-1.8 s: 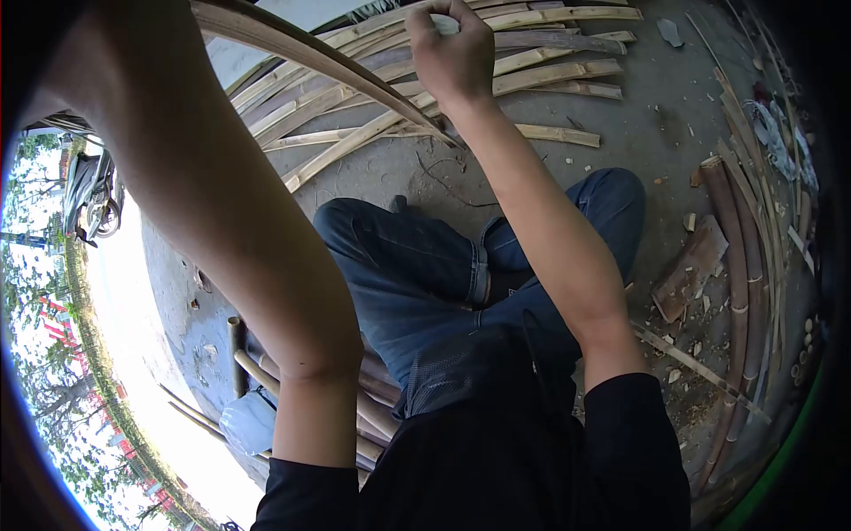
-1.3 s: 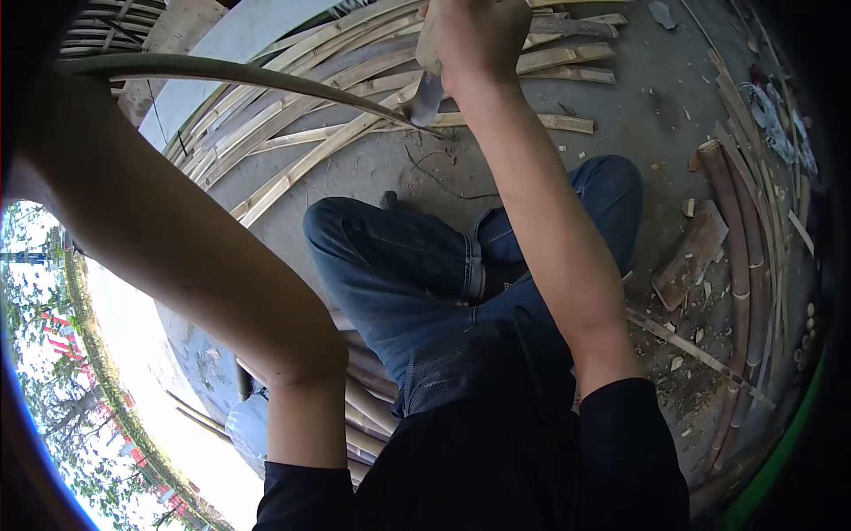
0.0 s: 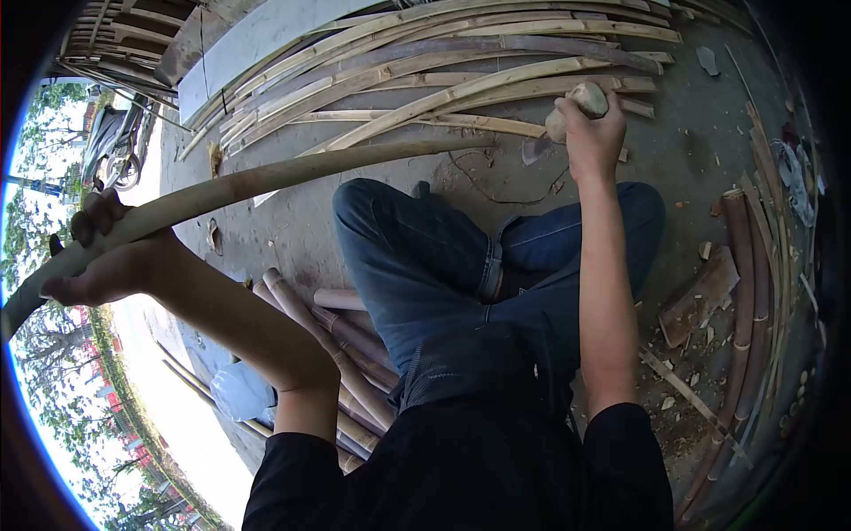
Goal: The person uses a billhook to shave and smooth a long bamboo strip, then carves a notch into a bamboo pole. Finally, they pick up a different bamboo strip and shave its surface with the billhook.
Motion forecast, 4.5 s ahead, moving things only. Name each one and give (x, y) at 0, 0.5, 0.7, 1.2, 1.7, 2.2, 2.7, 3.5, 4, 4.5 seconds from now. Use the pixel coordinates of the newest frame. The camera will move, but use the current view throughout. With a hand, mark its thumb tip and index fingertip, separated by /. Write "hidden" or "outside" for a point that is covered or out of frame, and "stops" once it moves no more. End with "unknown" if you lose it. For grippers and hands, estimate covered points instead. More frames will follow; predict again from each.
long bamboo strip: (219, 191) (223, 172) (221, 168) (238, 155) (236, 169) (238, 180) (229, 172) (239, 149) (239, 159) (231, 176)
billhook with wooden handle: (558, 122) (523, 184) (497, 157) (440, 172) (433, 180) (429, 179) (452, 175) (446, 172) (433, 171) (433, 166)
left hand: (57, 294)/(65, 232) (53, 250)/(65, 209) (49, 233)/(57, 189) (18, 254)/(47, 164) (30, 271)/(57, 203) (43, 276)/(57, 219) (33, 263)/(46, 204) unknown
right hand: (573, 85)/(591, 84) (527, 198)/(514, 195) (477, 205)/(490, 179) (452, 215)/(472, 178) (446, 226)/(463, 189) (439, 225)/(457, 190) (459, 214)/(476, 180) (456, 216)/(472, 180) (443, 212)/(459, 182) (451, 206)/(459, 179)

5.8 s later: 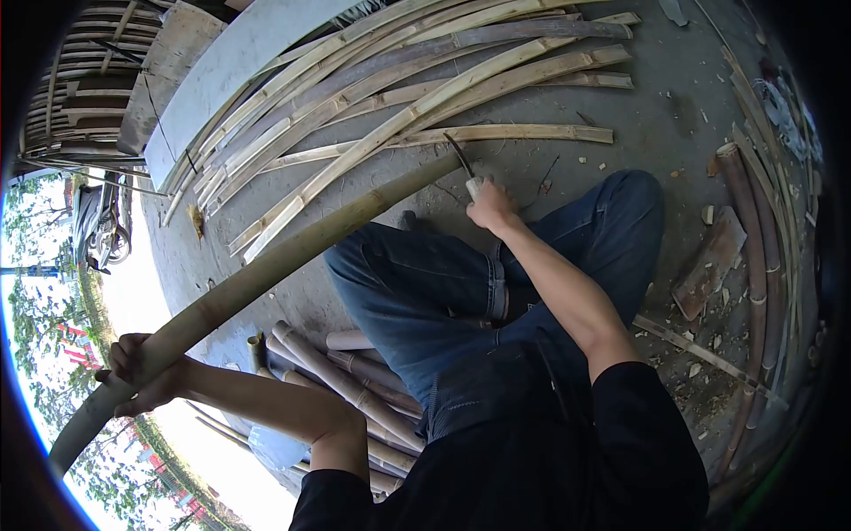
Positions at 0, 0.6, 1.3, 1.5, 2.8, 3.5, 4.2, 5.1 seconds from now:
long bamboo strip: (233, 293) (225, 298) (204, 293) (210, 284) (154, 282) (145, 297) (248, 275) (403, 230)
billhook with wooden handle: (468, 170) (441, 194) (473, 178) (436, 190) (245, 270) (376, 218) (628, 103) (528, 218)
left hand: (120, 420)/(103, 372) (116, 419)/(107, 374) (111, 407)/(91, 354) (100, 396)/(83, 349) (57, 422)/(37, 306) (65, 397)/(68, 356) (227, 342)/(217, 250) (305, 286)/(319, 294)
right hand: (474, 206)/(485, 182) (445, 230)/(465, 199) (471, 209)/(488, 189) (452, 222)/(464, 192) (323, 317)/(322, 261) (407, 267)/(422, 221) (573, 91)/(575, 80) (518, 252)/(536, 224)

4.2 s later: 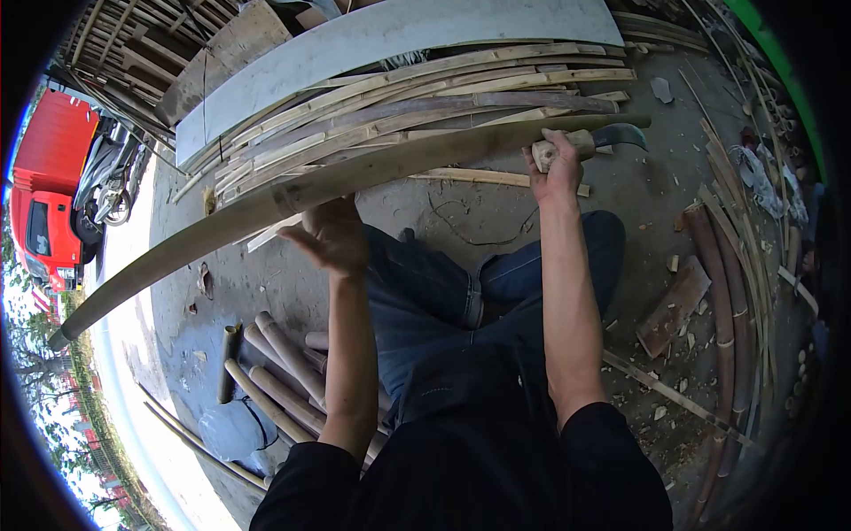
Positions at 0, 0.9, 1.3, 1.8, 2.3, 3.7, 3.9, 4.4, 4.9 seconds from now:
long bamboo strip: (306, 191) (412, 216) (406, 228) (390, 238) (369, 238) (422, 207) (420, 203) (408, 225) (394, 212)
billhook with wooden handle: (585, 141) (508, 223) (496, 225) (532, 186) (450, 240) (484, 216) (549, 170) (527, 245) (507, 224)
left hand: (270, 232)/(285, 171) (324, 242)/(333, 252) (307, 258)/(323, 273) (297, 265)/(312, 279) (285, 273)/(301, 274) (274, 264)/(281, 266) (259, 254)/(269, 253) (260, 236)/(266, 232) (278, 262)/(287, 260)
right hand: (546, 130)/(550, 125) (497, 246)/(513, 231) (497, 252)/(508, 227) (523, 208)/(533, 206) (468, 253)/(472, 234) (499, 235)/(503, 223) (542, 188)/(551, 192) (519, 229)/(522, 233) (507, 258)/(521, 232)

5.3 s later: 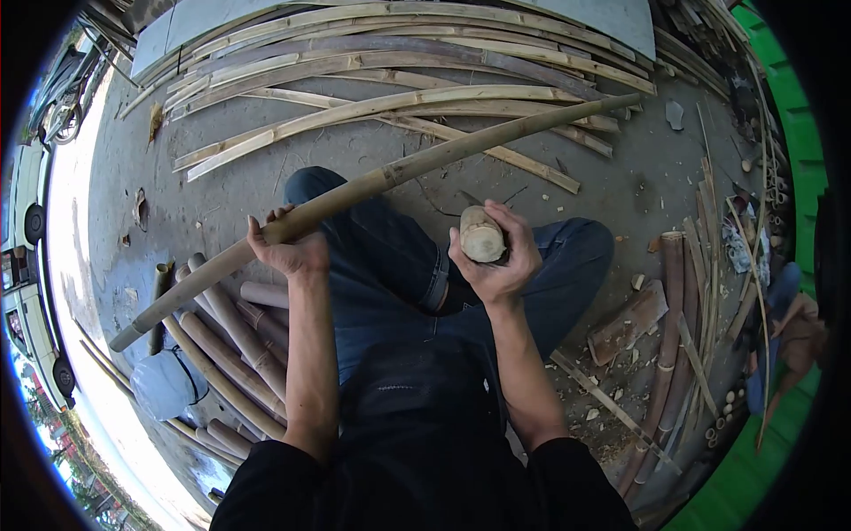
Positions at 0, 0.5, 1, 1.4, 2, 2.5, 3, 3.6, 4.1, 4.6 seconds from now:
long bamboo strip: (372, 183) (351, 200) (340, 219) (336, 222) (345, 222) (355, 217) (359, 226) (376, 212) (389, 198) (391, 191)
billhook with wooden handle: (480, 236) (380, 202) (366, 206) (396, 204) (381, 219) (443, 201) (414, 211) (459, 192) (468, 197) (423, 229)
left hand: (247, 224)/(268, 220) (249, 224)/(271, 236) (273, 234)/(286, 254) (277, 246)/(290, 259) (306, 239)/(310, 251) (300, 239)/(304, 249) (311, 245)/(315, 254) (297, 237)/(302, 249) (253, 240)/(263, 254) (249, 233)/(258, 248)
right hand: (458, 237)/(489, 211) (321, 262)/(313, 262) (310, 261)/(307, 259) (359, 218)/(346, 207) (322, 267)/(314, 267) (407, 214)/(399, 203) (377, 225)/(368, 208) (432, 192)/(435, 179) (428, 207)/(429, 196) (365, 268)/(364, 259)

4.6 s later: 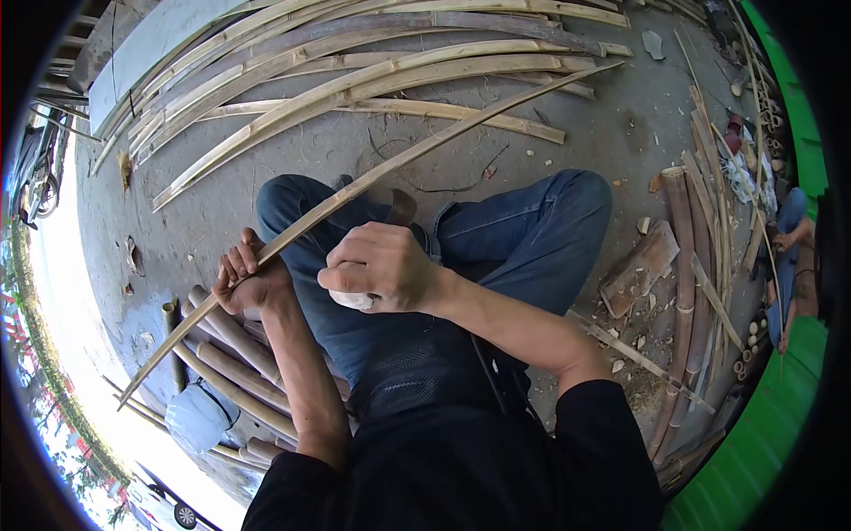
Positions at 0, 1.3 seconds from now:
long bamboo strip: (355, 189) (295, 241)
billhook with wooden handle: (388, 232) (408, 209)
left hand: (222, 272)/(236, 283) (213, 300)/(227, 303)
right hand: (337, 287)/(330, 282) (449, 245)/(444, 202)

